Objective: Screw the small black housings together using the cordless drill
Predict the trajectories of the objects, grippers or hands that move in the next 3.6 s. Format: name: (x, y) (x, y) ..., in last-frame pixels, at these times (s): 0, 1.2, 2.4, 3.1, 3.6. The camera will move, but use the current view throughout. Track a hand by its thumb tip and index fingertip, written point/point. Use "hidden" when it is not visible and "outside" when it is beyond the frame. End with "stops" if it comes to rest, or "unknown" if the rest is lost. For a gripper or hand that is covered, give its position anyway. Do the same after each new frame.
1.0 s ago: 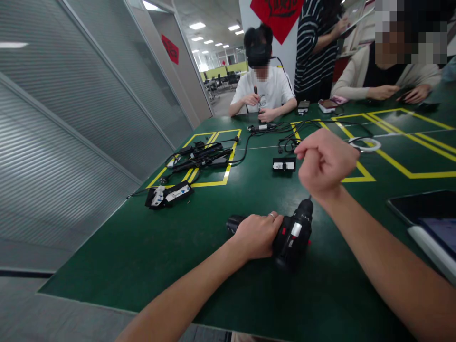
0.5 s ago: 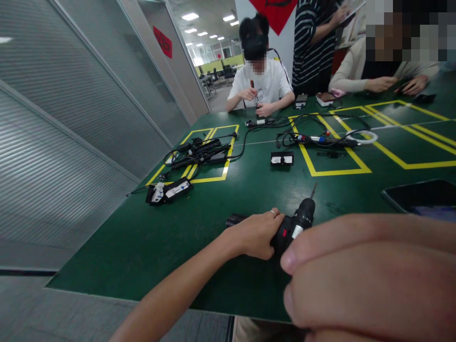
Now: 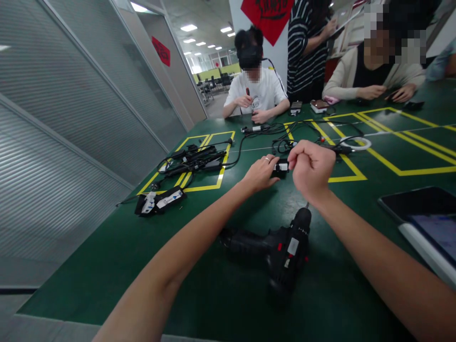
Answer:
small black housing: (281, 168) (278, 168) (253, 187) (118, 255) (128, 247)
white insert plate: (281, 167) (278, 167) (270, 170) (267, 183) (254, 187)
left hand: (278, 179)/(280, 160) (276, 177)/(280, 158) (255, 196)/(255, 182) (119, 254)/(117, 250) (149, 234)/(131, 222)
right hand: (302, 154)/(290, 164) (286, 166)/(286, 165) (276, 170)/(273, 172) (271, 180)/(271, 182) (258, 186)/(261, 190)

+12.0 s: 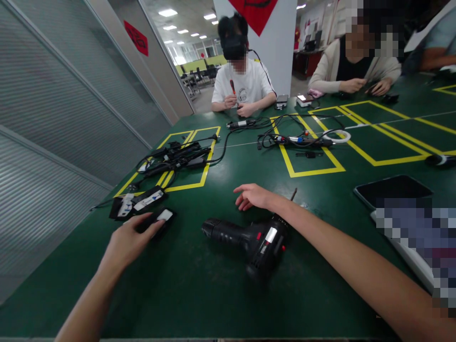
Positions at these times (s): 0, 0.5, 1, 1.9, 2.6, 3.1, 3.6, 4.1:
black cordless drill: (262, 241) (262, 241) (262, 241) (269, 204) (313, 180) (309, 182) (309, 193) (307, 197)
small black housing: (157, 222) (246, 174) (253, 172) (249, 176) (251, 174) (260, 167) stops
white insert plate: (165, 217) (249, 175) (256, 174) (249, 177) (251, 175) (263, 169) stops
left hand: (163, 221)/(154, 214) (248, 179)/(247, 170) (254, 181)/(255, 165) (257, 229)/(252, 217) (256, 177)/(253, 165) (261, 169)/(264, 165) stops
right hand: (242, 198)/(232, 192) (264, 168)/(257, 166) (270, 165)/(263, 162) (315, 180)/(321, 167) (293, 183)/(293, 181) (286, 190)/(285, 187) (289, 201)/(285, 200) (289, 209)/(293, 222)

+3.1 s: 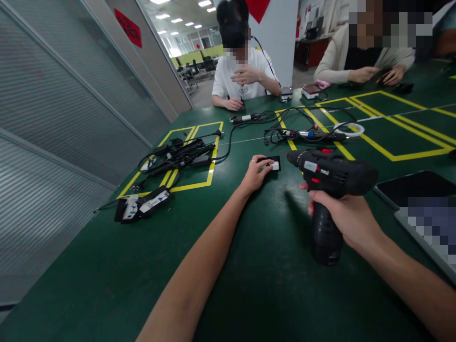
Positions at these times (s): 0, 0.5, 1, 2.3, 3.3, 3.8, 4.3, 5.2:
black cordless drill: (330, 181) (330, 193) (328, 197) (325, 196) (319, 191) (304, 182) (310, 188) (302, 198)
small black housing: (270, 164) (269, 164) (270, 164) (269, 163) (268, 162) (260, 162) (266, 160) (268, 160)
white insert plate: (273, 166) (272, 167) (272, 166) (270, 166) (265, 164) (255, 162) (261, 163) (264, 163)
left hand: (270, 166)/(273, 162) (269, 166)/(273, 164) (269, 166)/(273, 164) (269, 167)/(272, 164) (266, 169)/(270, 162) (260, 165)/(265, 159) (263, 167)/(267, 161) (268, 167)/(270, 161)
right hand: (305, 190)/(303, 186) (309, 203)/(303, 201) (309, 210)/(315, 225) (305, 211)/(303, 211) (302, 209)/(299, 208) (293, 202)/(296, 208) (298, 206)/(299, 207) (295, 219)/(290, 198)

